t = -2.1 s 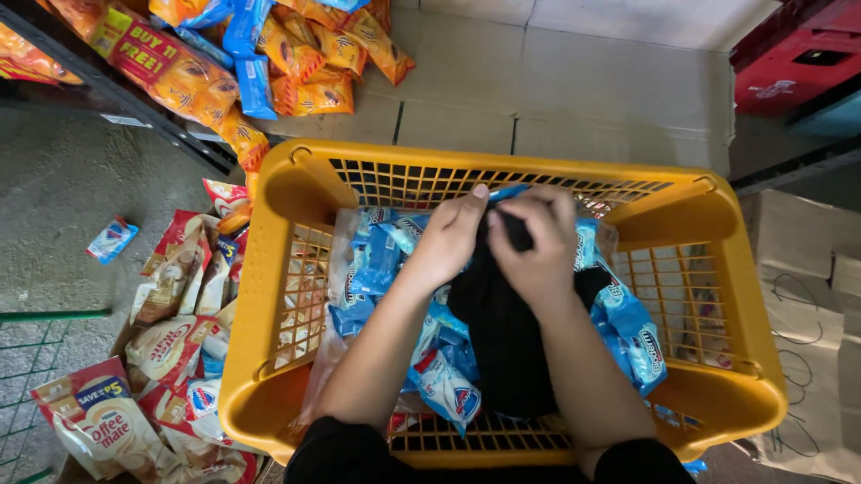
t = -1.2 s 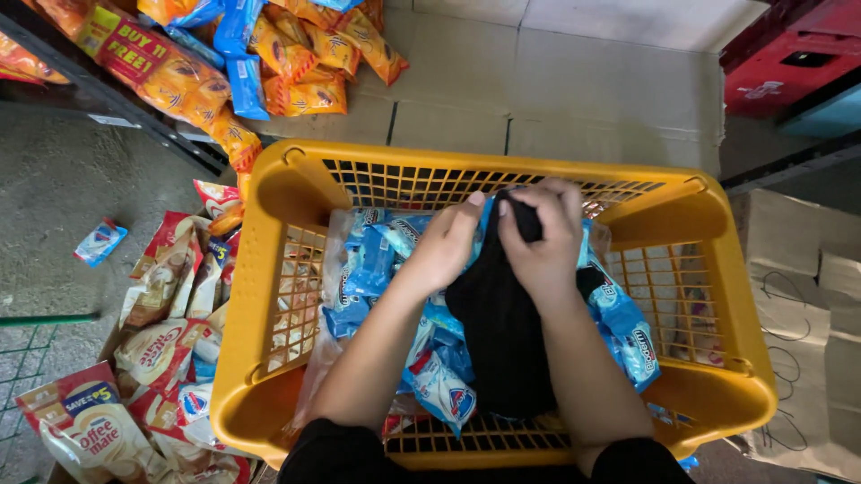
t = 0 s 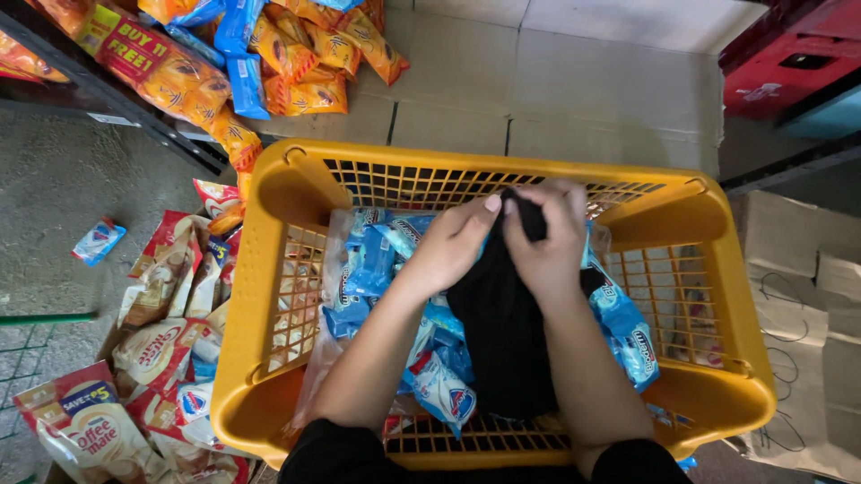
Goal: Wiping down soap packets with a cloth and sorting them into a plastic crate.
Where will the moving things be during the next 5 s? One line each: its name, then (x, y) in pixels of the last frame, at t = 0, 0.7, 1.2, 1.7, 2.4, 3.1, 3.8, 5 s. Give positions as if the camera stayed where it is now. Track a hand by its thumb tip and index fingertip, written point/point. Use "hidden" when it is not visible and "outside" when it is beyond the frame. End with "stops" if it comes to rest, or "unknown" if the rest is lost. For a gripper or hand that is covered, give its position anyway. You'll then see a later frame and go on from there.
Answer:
left hand: (492, 204)/(508, 207) (501, 201)/(514, 199) (505, 202)/(512, 201) (506, 196)/(515, 200) (511, 198)/(520, 202) (495, 193)/(509, 200) stops
right hand: (505, 206)/(515, 193) (508, 204)/(517, 193) (510, 203)/(519, 191) (498, 209)/(507, 200) (522, 197)/(531, 188) (503, 208)/(511, 196) (493, 212)/(504, 198) (499, 200)/(509, 189)

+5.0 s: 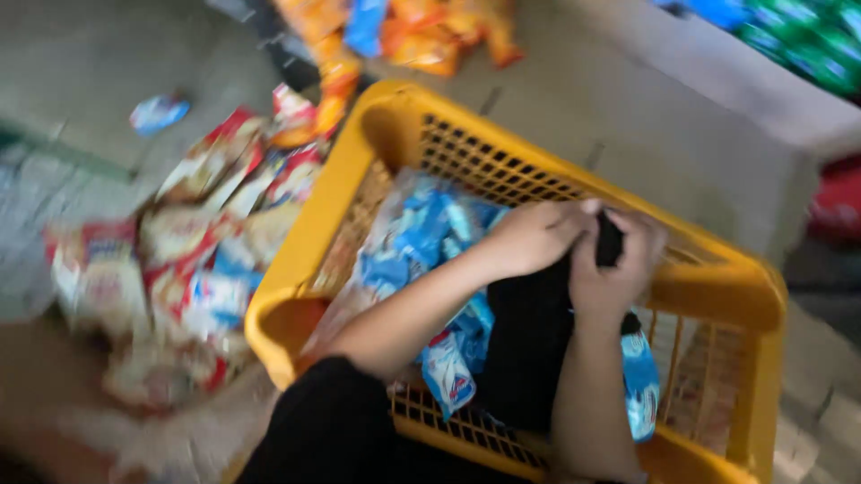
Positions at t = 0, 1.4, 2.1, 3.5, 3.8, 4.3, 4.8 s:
black cloth: (529, 333) (490, 344) (491, 339) (490, 347) (484, 358) (493, 347) (490, 348)
strip of blue soap packets: hidden (474, 285) (479, 249) (495, 216) stops
left hand: (589, 216)/(591, 222) (480, 227)/(507, 223) (466, 216)/(509, 206) (475, 225)/(499, 242) (474, 227)/(494, 240) (476, 227)/(503, 238) (479, 226)/(504, 234)
right hand: (586, 223)/(604, 216) (490, 223)/(502, 213) (499, 236)/(509, 225) (488, 240)/(496, 228) (487, 242)/(493, 229) (495, 236)/(504, 226) (495, 236)/(502, 226)

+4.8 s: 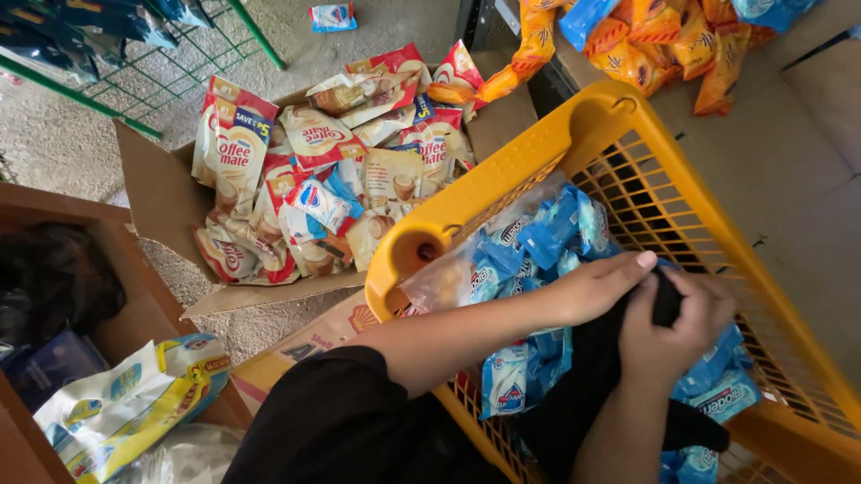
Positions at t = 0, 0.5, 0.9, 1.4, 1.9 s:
right hand: (649, 279)/(668, 274) (630, 281)/(651, 274) (630, 283)/(652, 272) (648, 278)/(667, 273) (650, 278)/(671, 272)

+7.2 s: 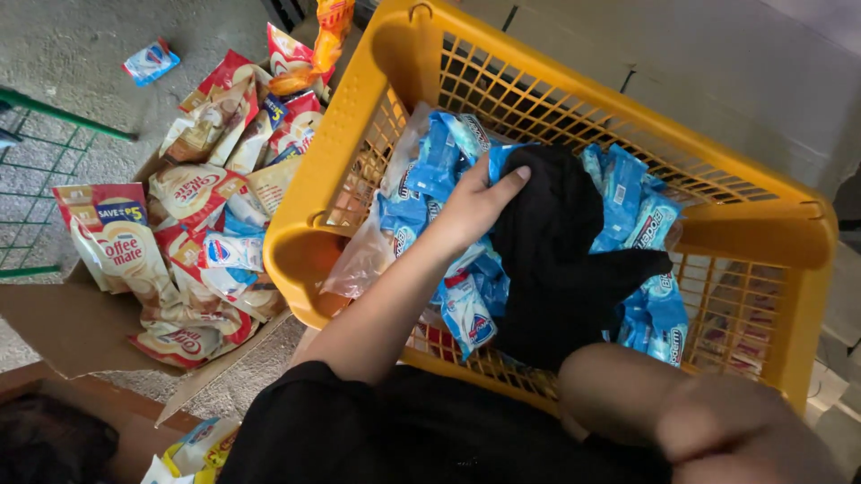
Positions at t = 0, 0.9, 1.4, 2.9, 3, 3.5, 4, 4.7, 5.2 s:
black cloth: (558, 255) (567, 250) (571, 241) (523, 283) (525, 291) (527, 278) (541, 276) (527, 285) (581, 290)
strip of blue soap packets: (500, 161) (463, 141) (477, 137) (480, 154) (476, 157) (455, 158) (476, 143) stops
left hand: (523, 177)/(522, 172) (423, 118)/(477, 129) (451, 142)/(484, 143) (466, 155)/(476, 148) (456, 157)/(469, 153) (459, 162)/(468, 153) (461, 156)/(481, 157) (466, 142)/(481, 137) (454, 152)/(478, 154)

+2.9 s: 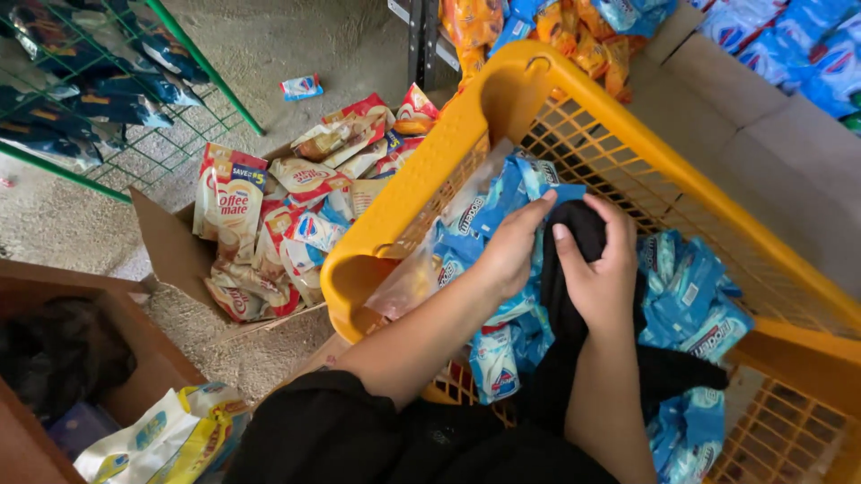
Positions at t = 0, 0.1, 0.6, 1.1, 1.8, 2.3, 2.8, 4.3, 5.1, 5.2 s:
black cloth: (562, 323) (562, 331) (566, 322) (579, 327) (562, 334) (615, 354) (578, 325) (638, 363) (587, 330) (588, 343)
strip of blue soap packets: (560, 199) (553, 203) (532, 203) (555, 197) (554, 195) (547, 201) (578, 215) (563, 220) (597, 184) (593, 184)
left hand: (548, 193)/(556, 196) (537, 195)/(548, 200) (534, 207)/(544, 203) (539, 202)/(555, 211) (548, 192)/(560, 196) (530, 201)/(549, 213) (577, 212)/(587, 189) (537, 180)/(590, 190) (605, 208)/(609, 190) (600, 203)/(607, 191)
right hand: (554, 229)/(586, 197) (551, 231)/(580, 198) (544, 230)/(572, 194) (530, 248)/(581, 196) (547, 228)/(584, 193) (557, 222)/(570, 198) (608, 212)/(629, 191) (618, 241)/(649, 226) (627, 218)/(659, 202) (617, 218)/(648, 200)

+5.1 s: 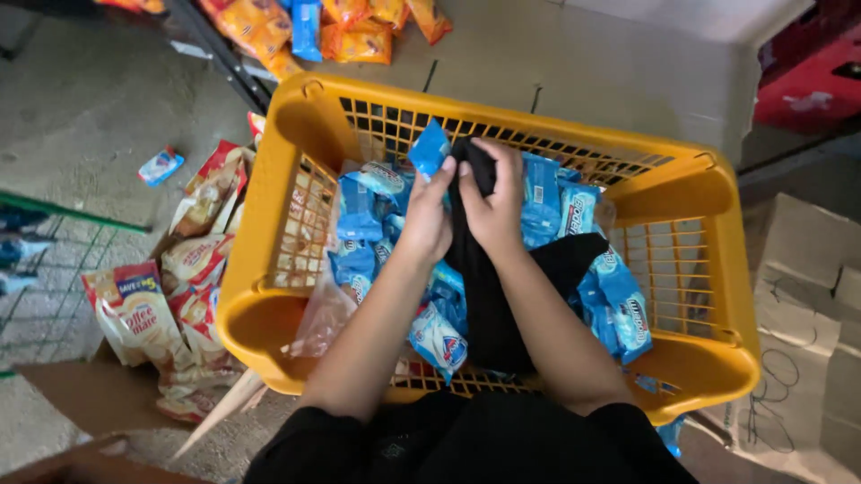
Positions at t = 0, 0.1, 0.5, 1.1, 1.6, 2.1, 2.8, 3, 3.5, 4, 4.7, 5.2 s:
black cloth: (487, 276) (494, 285) (486, 280) (526, 203) outside (703, 96) (737, 122) outside outside (514, 83) (487, 95) (494, 86)
strip of blue soap packets: (430, 151) (429, 151) (412, 158) (420, 150) (446, 62) (432, 42) (435, 28) (447, 25) (475, 45) (414, 40) (430, 62) (418, 67)
left hand: (448, 166)/(444, 147) (443, 164)/(444, 149) (424, 164)/(429, 158) (430, 147)/(437, 141) (462, 81)/(462, 54) (458, 24)/(442, 41) (466, 13)/(451, 35) (477, 11)/(457, 34) (498, 41)/(479, 49) (436, 20)/(427, 28) (399, 63)/(464, 71) (384, 65)/(448, 68)
right hand: (462, 169)/(474, 143) (455, 173)/(465, 146) (444, 166)/(453, 137) (622, 57)/(634, 53) outside outside (809, 62)/(852, 34) (688, 12)/outside (829, 29)/outside (504, 139)/(551, 71) (415, 163)/(435, 103) (415, 136)/(433, 76)

